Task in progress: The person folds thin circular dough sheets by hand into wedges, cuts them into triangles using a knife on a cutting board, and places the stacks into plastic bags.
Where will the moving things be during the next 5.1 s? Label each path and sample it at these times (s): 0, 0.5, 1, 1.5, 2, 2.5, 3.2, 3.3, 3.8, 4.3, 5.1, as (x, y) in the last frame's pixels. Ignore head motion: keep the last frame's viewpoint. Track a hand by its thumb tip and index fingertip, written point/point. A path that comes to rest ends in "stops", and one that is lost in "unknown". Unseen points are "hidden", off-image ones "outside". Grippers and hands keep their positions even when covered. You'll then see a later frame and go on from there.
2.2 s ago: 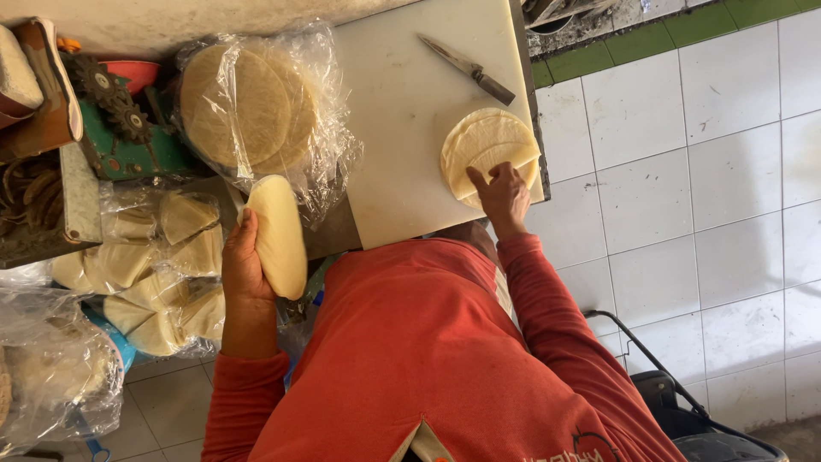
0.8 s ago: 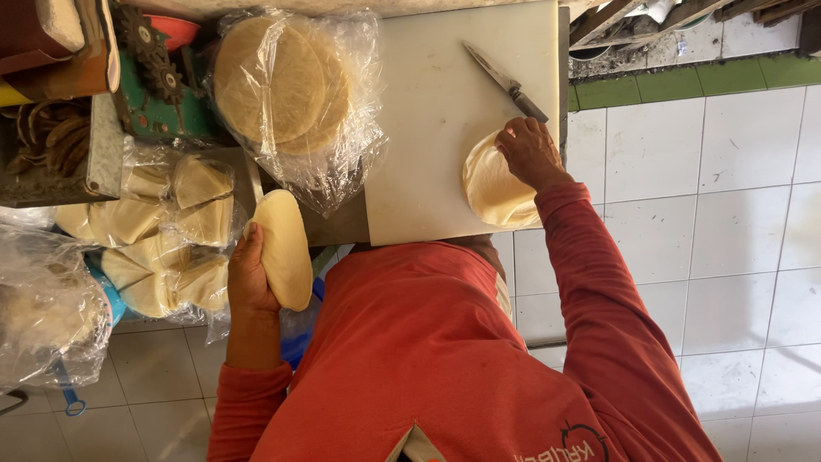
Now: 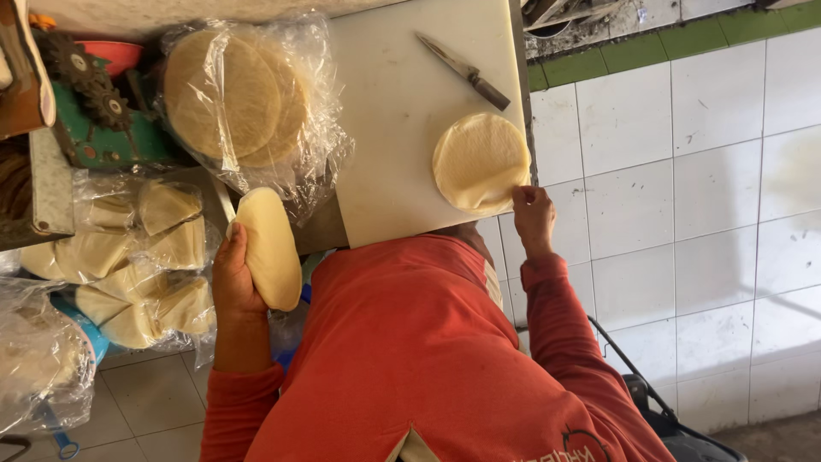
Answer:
thin round dough sheet bunch: (269, 248) (275, 241) (278, 240) (281, 236) (281, 243) (275, 265) (315, 222) (327, 204) (374, 194) (361, 196) (382, 200)
left hand: (235, 226)/(252, 213) (243, 217)/(259, 205) (246, 217)/(263, 205) (249, 214)/(265, 202) (249, 220)/(264, 208) (241, 246)/(257, 233) (296, 199)/(308, 189) (307, 187)/(321, 181) (375, 211)/(370, 188) (376, 208)/(383, 199) (394, 204)/(394, 189)
right hand: (515, 188)/(522, 190) (513, 180)/(520, 183) (520, 175)/(520, 181) (514, 185)/(528, 181) (479, 142)/(478, 134) (462, 125)/(462, 125) (374, 202)/(368, 183) (354, 224)/(342, 200) (395, 203)/(382, 189) (378, 244)/(378, 199) (398, 213)/(401, 205)

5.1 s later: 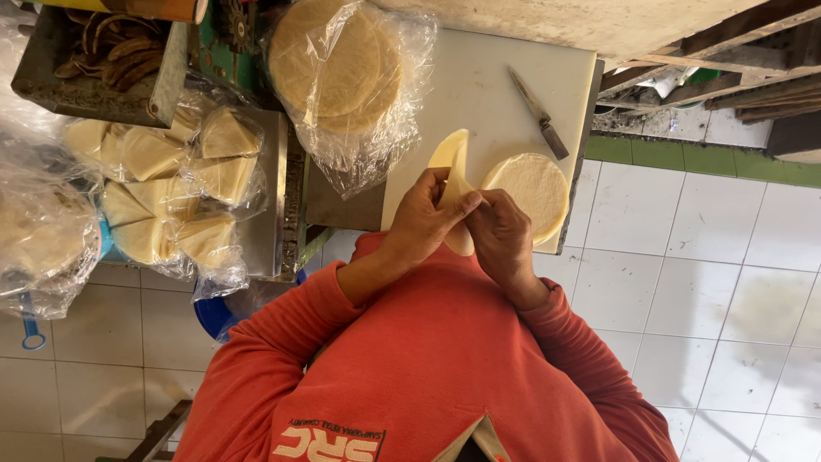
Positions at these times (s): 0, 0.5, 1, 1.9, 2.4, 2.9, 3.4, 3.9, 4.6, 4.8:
thin round dough sheet bunch: (454, 187) (483, 201) (484, 206) (413, 188) (318, 177) (304, 185) (316, 192) (312, 203) (323, 195) (351, 189)
thin round dough sheet: hidden hidden hidden (502, 216) (599, 208) (529, 190) (520, 192) (518, 193) (510, 190) (529, 193)
left hand: (469, 194)/(466, 182) (495, 211)/(498, 186) (492, 202)/(503, 173) (372, 143)/(392, 138) (304, 142)/(315, 135) (282, 156)/(292, 148) (284, 164)/(296, 158) (284, 174)/(298, 169) (300, 167)/(314, 162) (336, 161)/(341, 155)
right hand: (465, 205)/(469, 199) (503, 201)/(507, 191) (515, 192)/(505, 190) (558, 208)/(539, 194) (595, 214)/(589, 212) (479, 199)/(491, 191) (539, 164)/(540, 155) (536, 153)/(539, 153) (513, 211)/(529, 191) (514, 194)/(527, 178)

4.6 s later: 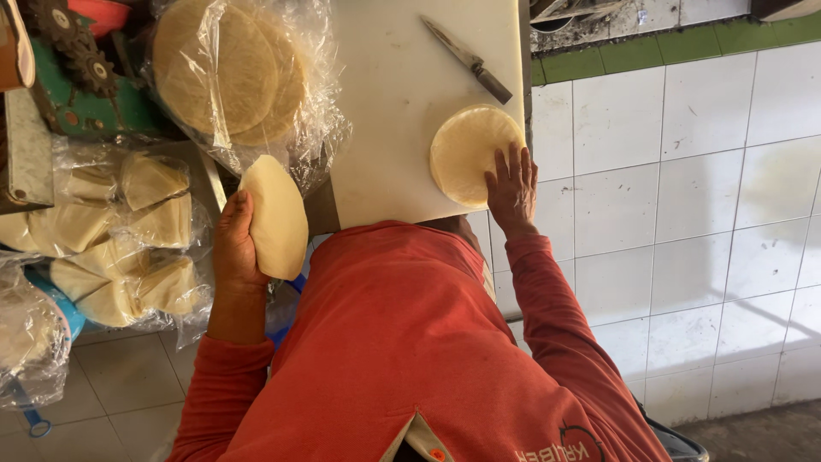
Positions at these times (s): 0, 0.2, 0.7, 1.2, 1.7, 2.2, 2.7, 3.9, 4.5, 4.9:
thin round dough sheet bunch: (276, 218) (304, 204) (393, 175) (424, 198) (456, 204) (420, 201) (430, 192) (507, 166) (523, 202) (540, 217)
left hand: (242, 198)/(258, 187) (278, 181)/(284, 173) (387, 182)/(390, 147) (427, 210)/(419, 166) (390, 170)/(425, 157) (429, 205)/(434, 171) (455, 238)/(462, 203) (466, 141)/(477, 146) (516, 188)/(527, 175) (543, 207)/(554, 196)
right hand: (488, 176)/(499, 151) (478, 162)/(488, 141) (420, 200)/(401, 173) (456, 222)/(431, 189) (518, 198)/(496, 179) (465, 203)/(469, 182) (481, 200)/(470, 190) (473, 235)/(479, 225) (543, 198)/(556, 175) (593, 216)/(573, 176)

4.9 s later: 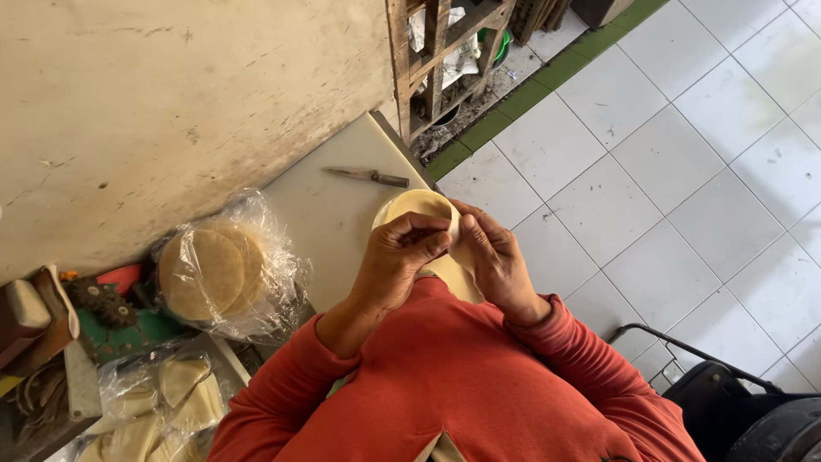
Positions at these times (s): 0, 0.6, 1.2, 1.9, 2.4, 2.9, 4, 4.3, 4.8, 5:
thin round dough sheet bunch: (443, 244) (442, 242) (434, 237) (415, 228) (411, 229) (386, 226) (391, 236) (390, 235) (387, 239) (380, 244)
left hand: (441, 236)/(445, 225) (444, 247)/(451, 229) (436, 239)/(438, 232) (413, 225)/(413, 220) (409, 229)/(409, 222) (404, 243)/(408, 239) (401, 255)/(405, 246) (401, 252)/(405, 248) stops
right hand: (468, 220)/(443, 204) (467, 218)/(439, 202) (454, 223)/(441, 221) (425, 249)/(415, 213) (426, 243)/(415, 210) (415, 247)/(398, 210) (413, 236)/(388, 209) (412, 240)/(386, 210) (399, 263)/(393, 214) (399, 259)/(383, 234)

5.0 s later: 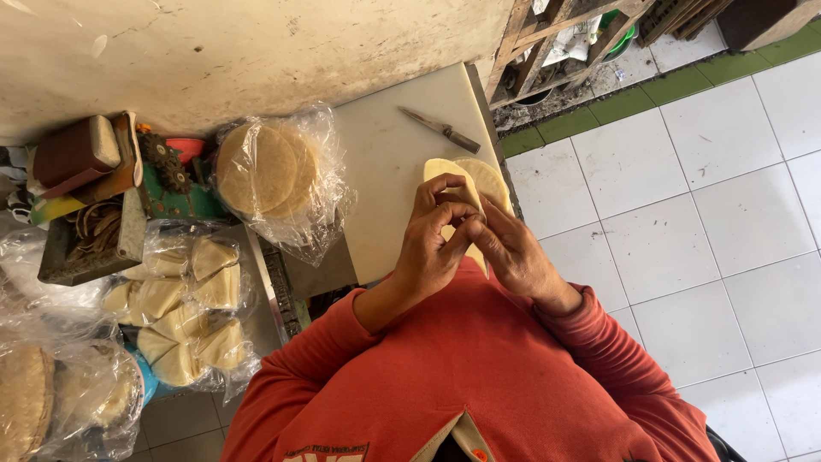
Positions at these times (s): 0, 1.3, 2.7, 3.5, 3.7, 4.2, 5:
thin round dough sheet bunch: (457, 205) (433, 203) (455, 211) (438, 221) (444, 226) (406, 228) (297, 270)
thin round dough sheet: hidden hidden hidden hidden hidden (450, 218) (502, 186)
left hand: (479, 221)/(476, 217) (460, 224)/(446, 224) (428, 202)/(433, 204) (434, 204)/(441, 203) (440, 202)/(445, 204) (376, 196)/(383, 200) (272, 253)/(274, 256)
right hand: (473, 227)/(462, 198) (466, 228)/(469, 215) (474, 192)/(467, 193) (448, 220)/(453, 204) (454, 205)/(452, 207) (482, 196)/(469, 195) (504, 207)/(505, 208)

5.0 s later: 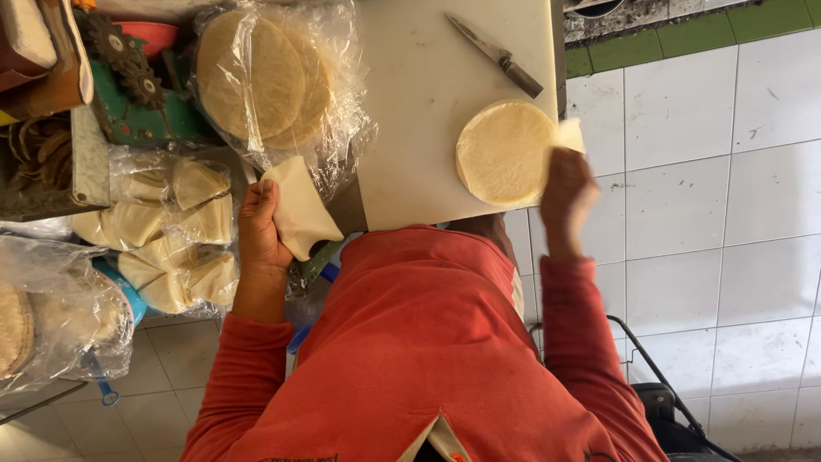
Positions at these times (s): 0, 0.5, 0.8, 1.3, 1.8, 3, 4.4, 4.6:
thin round dough sheet bunch: (298, 208) (288, 218) (294, 217) (304, 217) (393, 169) (495, 194) (517, 144) (521, 142)
thin round dough sheet: (568, 144) (521, 142) (522, 141) (509, 141) (532, 136) stops
left hand: (268, 185)/(270, 188) (257, 194)/(260, 195) (262, 195)/(267, 196) (276, 194)/(279, 196) (406, 195)/(405, 188) (433, 167)/(444, 155) (489, 123)/(484, 112) (487, 121)/(486, 109)
right hand: (554, 158)/(553, 157) (472, 164)/(479, 163) (483, 159)/(487, 169) (464, 165)/(467, 170) (505, 162)/(458, 172) (534, 197)/(514, 174) (537, 159)/(546, 161) (532, 158)/(546, 155)

